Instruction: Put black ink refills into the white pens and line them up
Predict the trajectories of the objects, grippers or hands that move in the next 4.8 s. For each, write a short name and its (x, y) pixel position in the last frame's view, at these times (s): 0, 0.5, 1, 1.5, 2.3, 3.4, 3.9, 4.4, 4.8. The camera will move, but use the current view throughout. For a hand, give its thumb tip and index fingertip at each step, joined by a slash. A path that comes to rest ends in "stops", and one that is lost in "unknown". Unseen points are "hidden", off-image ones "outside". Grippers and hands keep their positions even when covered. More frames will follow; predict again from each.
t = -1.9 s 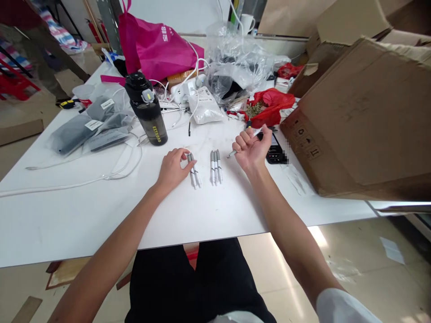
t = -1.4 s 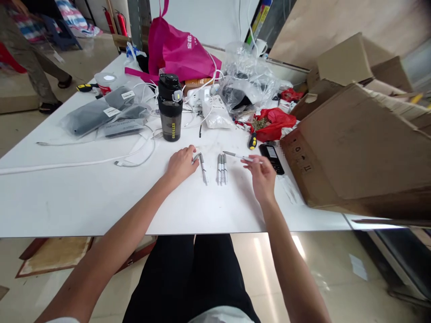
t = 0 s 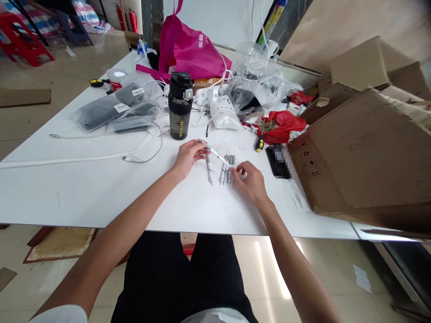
white pen with grey grip: (218, 155) (214, 144) (213, 150) (211, 151) (214, 150) (208, 146) (208, 145) (205, 143) (209, 145)
left hand: (207, 144)/(207, 145) (209, 139)/(209, 141) (216, 142)/(213, 147) (214, 142)/(206, 150) (215, 144)/(209, 140) (212, 138)/(203, 145) (212, 138)/(203, 145) (203, 132)/(195, 140) (214, 144)/(206, 143)
right hand: (232, 168)/(237, 173) (214, 148)/(214, 154) (214, 156)/(210, 159) (212, 157)/(213, 164) (214, 156)/(214, 158) (219, 151)/(213, 149) (219, 151)/(214, 150) stops

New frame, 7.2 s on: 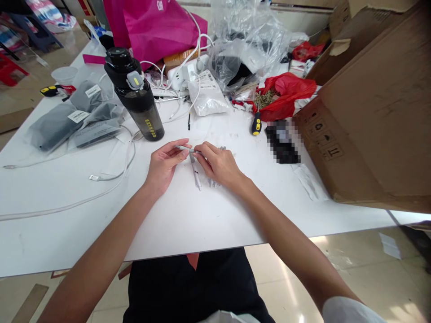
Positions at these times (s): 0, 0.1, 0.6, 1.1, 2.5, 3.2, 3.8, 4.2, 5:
white pen with grey grip: (191, 151) (191, 151) (192, 151) (193, 150) (201, 142) (207, 144) (242, 146) (247, 143) (246, 167)
white pen with grey grip: (196, 172) (196, 172) (196, 172) (196, 172) (196, 172) (196, 172) (196, 172) (194, 175) (182, 167)
left hand: (192, 152)/(188, 141) (191, 152)/(188, 141) (191, 152)/(188, 142) (191, 152)/(188, 143) (191, 150)/(188, 146) (199, 159)/(194, 155) (179, 142)/(185, 148) (203, 167)/(206, 168) (189, 163)/(190, 154)
right hand: (196, 154)/(194, 154) (195, 155)/(195, 154) (195, 155)/(194, 153) (197, 153)/(196, 155) (214, 131)/(216, 137) (209, 134)/(215, 139) (255, 118)/(253, 140) (268, 115)/(259, 139) (248, 171)/(242, 163)

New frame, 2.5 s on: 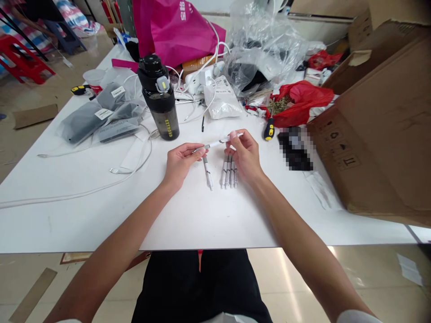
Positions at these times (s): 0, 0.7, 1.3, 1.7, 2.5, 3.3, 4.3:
white pen with grey grip: (218, 143) (224, 145) (256, 149) (262, 146) (260, 169) (237, 168) (238, 178)
white pen with grey grip: (207, 172) (207, 172) (207, 172) (207, 174) (195, 166) (191, 138) (214, 132)
left hand: (207, 150)/(204, 146) (214, 159)/(209, 155) (197, 142)/(201, 147) (217, 167)/(219, 168) (202, 163)/(203, 154) (185, 140)/(187, 137) (190, 137)/(193, 132)
right hand: (231, 133)/(231, 139) (227, 136)/(231, 140) (270, 123)/(266, 144) (285, 120)/(274, 144) (261, 173)/(255, 165) (239, 181)/(235, 164) (217, 142)/(216, 141)

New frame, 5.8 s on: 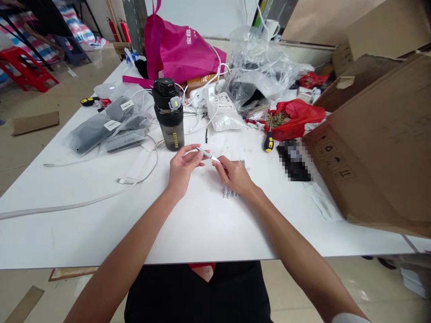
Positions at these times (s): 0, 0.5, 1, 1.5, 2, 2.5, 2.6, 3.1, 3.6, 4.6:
white pen with grey grip: (210, 156) (210, 158) (211, 158) (209, 156) (203, 156) (201, 154) (201, 154) (210, 160) (210, 159) (208, 158)
left hand: (206, 152)/(200, 148) (200, 150)/(196, 148) (205, 153)/(200, 149) (195, 145)/(187, 154) (197, 146)/(192, 153) (185, 140)/(182, 149) (190, 143)/(187, 150) (211, 158)/(206, 157) (213, 160)/(210, 159) (209, 158)/(206, 157)
right hand: (214, 163)/(216, 169) (214, 164)/(216, 169) (214, 163)/(215, 167) (216, 161)/(217, 157) (214, 162)/(208, 158) (216, 160)/(213, 160) stops

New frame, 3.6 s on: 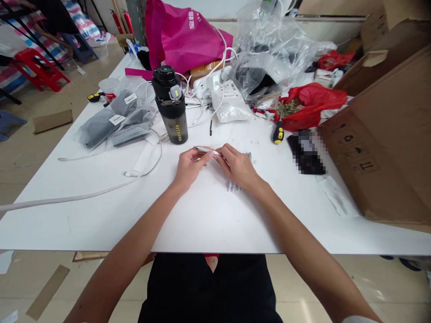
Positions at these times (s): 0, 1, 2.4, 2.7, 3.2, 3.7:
white pen with grey grip: (212, 152) (210, 150) (209, 149) (208, 149) (249, 145) (263, 149)
left hand: (216, 153)/(213, 151) (211, 150)/(209, 149) (206, 147)/(205, 146) (206, 146)/(205, 146) (212, 149)/(214, 154) (214, 150)/(214, 156)
right hand: (215, 157)/(215, 156) (217, 155)/(215, 155) (215, 155)/(217, 158) (216, 151)/(217, 159) (269, 117)/(259, 132) (273, 123)/(272, 140)

